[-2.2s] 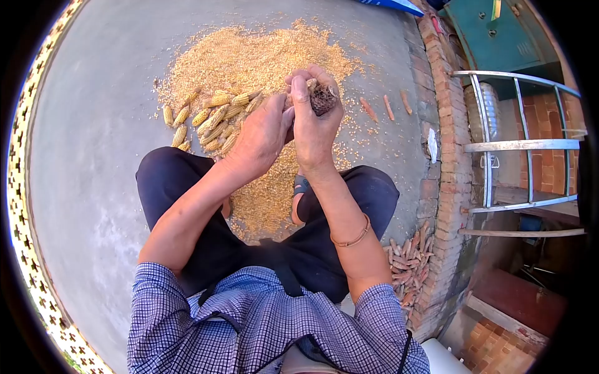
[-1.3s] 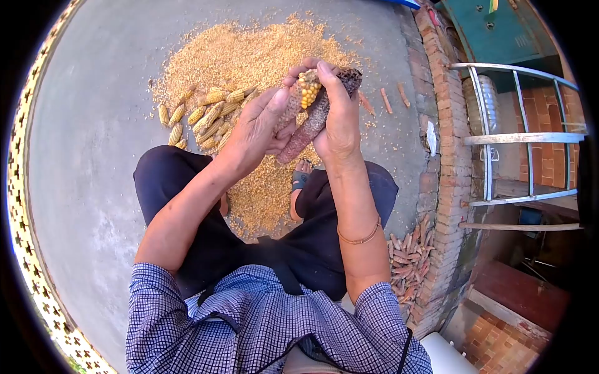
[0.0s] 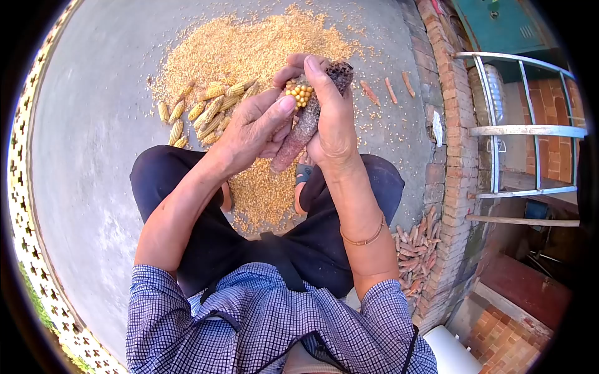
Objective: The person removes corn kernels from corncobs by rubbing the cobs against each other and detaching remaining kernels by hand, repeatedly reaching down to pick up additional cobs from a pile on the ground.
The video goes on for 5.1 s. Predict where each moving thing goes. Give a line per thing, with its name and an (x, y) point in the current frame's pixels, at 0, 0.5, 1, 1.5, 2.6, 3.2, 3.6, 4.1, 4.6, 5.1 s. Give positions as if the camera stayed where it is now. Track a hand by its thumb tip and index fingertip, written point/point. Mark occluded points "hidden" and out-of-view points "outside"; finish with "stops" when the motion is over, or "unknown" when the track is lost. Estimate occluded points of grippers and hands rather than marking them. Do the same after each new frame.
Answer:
dark bare corncob: (311, 119) (347, 95) (333, 96) (330, 101) (320, 98) (327, 106) (350, 88) (319, 117) (322, 114) (327, 118)
reddish corncob with a few kernels at the tip: (294, 101) (310, 100) (287, 105) (299, 94) (290, 98) (301, 102) (309, 99) (271, 98) (275, 86) (277, 97)
left hand: (288, 95)/(288, 118) (307, 111)/(295, 112) (272, 75)/(302, 108) (297, 99)/(285, 112) (286, 83)/(290, 99) (294, 90)/(298, 96) (305, 106)/(304, 87) (254, 72)/(293, 89) (272, 93)/(281, 101) (281, 110)/(275, 88)
right hand: (310, 62)/(295, 61) (331, 66)/(318, 73) (336, 55)/(320, 65) (328, 62)/(310, 69) (314, 58)/(300, 68) (338, 55)/(320, 66) (332, 59)/(316, 70) (316, 69)/(304, 69) (287, 90)/(291, 69) (291, 101)/(294, 76)

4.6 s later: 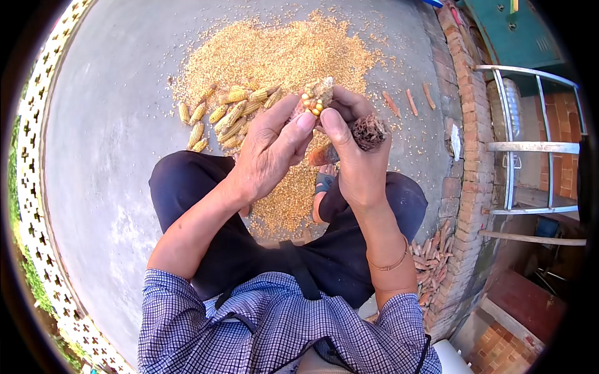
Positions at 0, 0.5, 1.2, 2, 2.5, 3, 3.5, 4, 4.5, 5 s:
dark bare corncob: (358, 137) (361, 139) (358, 137) (363, 143) (356, 143) (349, 145) (346, 150) (355, 141) (334, 142) (325, 147)
reddish corncob with a few kernels at the tip: (312, 105) (311, 114) (310, 107) (315, 105) (300, 118) (295, 121) (300, 114) (301, 108) (295, 118) (301, 111)
left hand: (309, 112)/(315, 118) (315, 128)/(309, 104) (299, 112)/(310, 114) (310, 118)/(314, 106) (293, 94)/(308, 117) (281, 96)/(295, 125) (287, 102)/(294, 122) (295, 114)/(299, 103) (310, 129)/(296, 97) (290, 96)/(315, 85)
right hand: (326, 111)/(328, 87) (326, 120)/(330, 94) (323, 121)/(326, 92) (313, 126)/(330, 89) (305, 128)/(319, 93) (299, 129)/(315, 97) (294, 135)/(314, 96) (308, 127)/(325, 93) (296, 133)/(304, 122) (280, 142)/(289, 118)

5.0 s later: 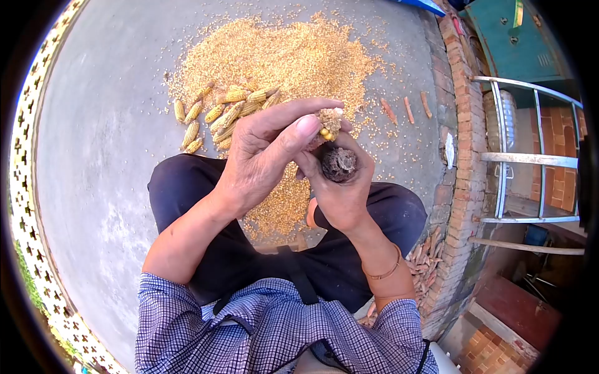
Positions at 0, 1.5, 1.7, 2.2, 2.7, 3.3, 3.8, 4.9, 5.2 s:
dark bare corncob: (338, 164) (334, 158) (335, 159) (344, 152) (359, 151) (412, 213) (434, 243) stops
reddish corncob with a few kernels at the tip: (321, 129) (303, 128) (304, 128) (314, 122) (334, 116) hidden hidden hidden hidden
left hand: (314, 113)/(335, 101) (290, 110)/(318, 98) (291, 107)/(322, 98) (285, 96)/(301, 76) (337, 132)/(324, 88) (153, 120)/(159, 114) (198, 180)/(196, 180) (187, 163)/(183, 155) (188, 163)/(187, 158)
right hand: (292, 156)/(302, 131) (290, 147)/(309, 112) (291, 151)/(310, 114) (297, 145)/(318, 135) (321, 135)/(344, 126) (417, 296)/(423, 297) (428, 225)/(440, 218) (428, 221)/(436, 218) (427, 220)/(437, 218)

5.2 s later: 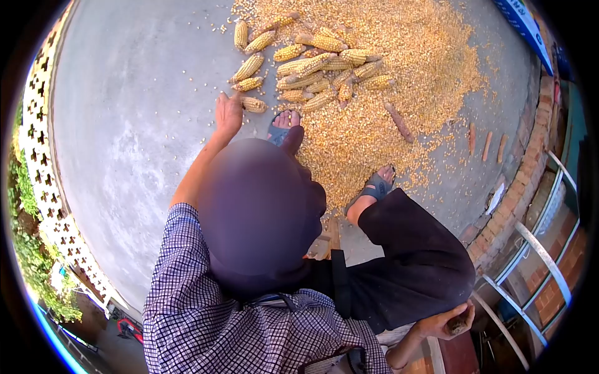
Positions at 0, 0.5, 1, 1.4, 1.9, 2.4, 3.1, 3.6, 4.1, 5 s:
dark bare corncob: (457, 324) (455, 324) (460, 319) (525, 332) (515, 315) (504, 307) (498, 292) (499, 315) (505, 254) (489, 278)
yellow corn ear with a dark band: (253, 105) (259, 102) hidden hidden (494, 362) (474, 353) (474, 347) (476, 323) (456, 288) (463, 300)
left hand: (236, 105)/(236, 97) (253, 111)/(247, 113) unknown
right hand: (466, 307)/(472, 307) (465, 305)/(471, 305) (466, 306)/(477, 308) (534, 327)/(552, 309) (511, 324)/(539, 281) (484, 324)/(516, 280) (521, 282)/(526, 253) (508, 319)/(518, 282) (508, 239)/(491, 244) (492, 269)/(498, 259)

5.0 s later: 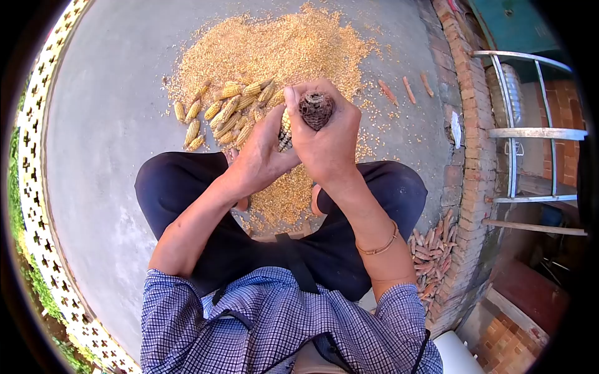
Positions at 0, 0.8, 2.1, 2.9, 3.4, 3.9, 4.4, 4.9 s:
dark bare corncob: (316, 110) (320, 101) (322, 121) (322, 119) (331, 109) (329, 118) (334, 115) (355, 105)
yellow corn ear with a dark band: (285, 131) (283, 122) (283, 118) (284, 123) (289, 122) (277, 114) stops
left hand: (311, 148)/(301, 104) (301, 140)/(292, 116) (295, 139)/(294, 119) (295, 143)/(292, 130) (302, 145)/(300, 122) (292, 138)/(284, 106) (290, 138)/(281, 101) (288, 133)/(273, 97)
right hand: (285, 97)/(295, 92) (283, 90)/(294, 82) (297, 82)/(293, 86) (294, 86)/(294, 91) (316, 68)/(303, 74) (306, 85)/(302, 78) (303, 88)/(303, 77) (314, 85)/(319, 83)

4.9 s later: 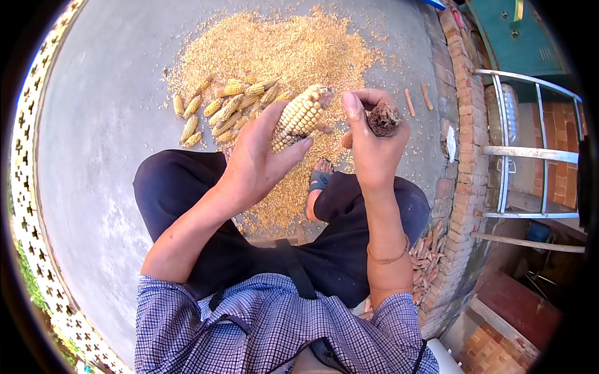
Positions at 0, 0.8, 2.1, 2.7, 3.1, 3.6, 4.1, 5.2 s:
dark bare corncob: (378, 122) hidden (437, 147) (369, 97) (373, 120) (372, 121) (363, 123) (356, 124)
yellow corn ear with a dark band: (297, 120) hidden (320, 117) (312, 129) (314, 131) (312, 129) (312, 129) (304, 138)
left hand: (307, 143)/(294, 104) (316, 151)/(308, 108) (335, 152)/(326, 119) (326, 157)/(317, 110) (308, 114)/(331, 123) (302, 111)/(323, 113) (323, 147)/(312, 121) (320, 150)/(321, 132)
right hand: (341, 98)/(344, 97) (338, 117)/(347, 111) (409, 106)/(416, 83) (334, 75)/(331, 82) (367, 74)/(352, 75) (368, 78)/(351, 77) (338, 91)/(331, 89) (309, 108)/(325, 101)

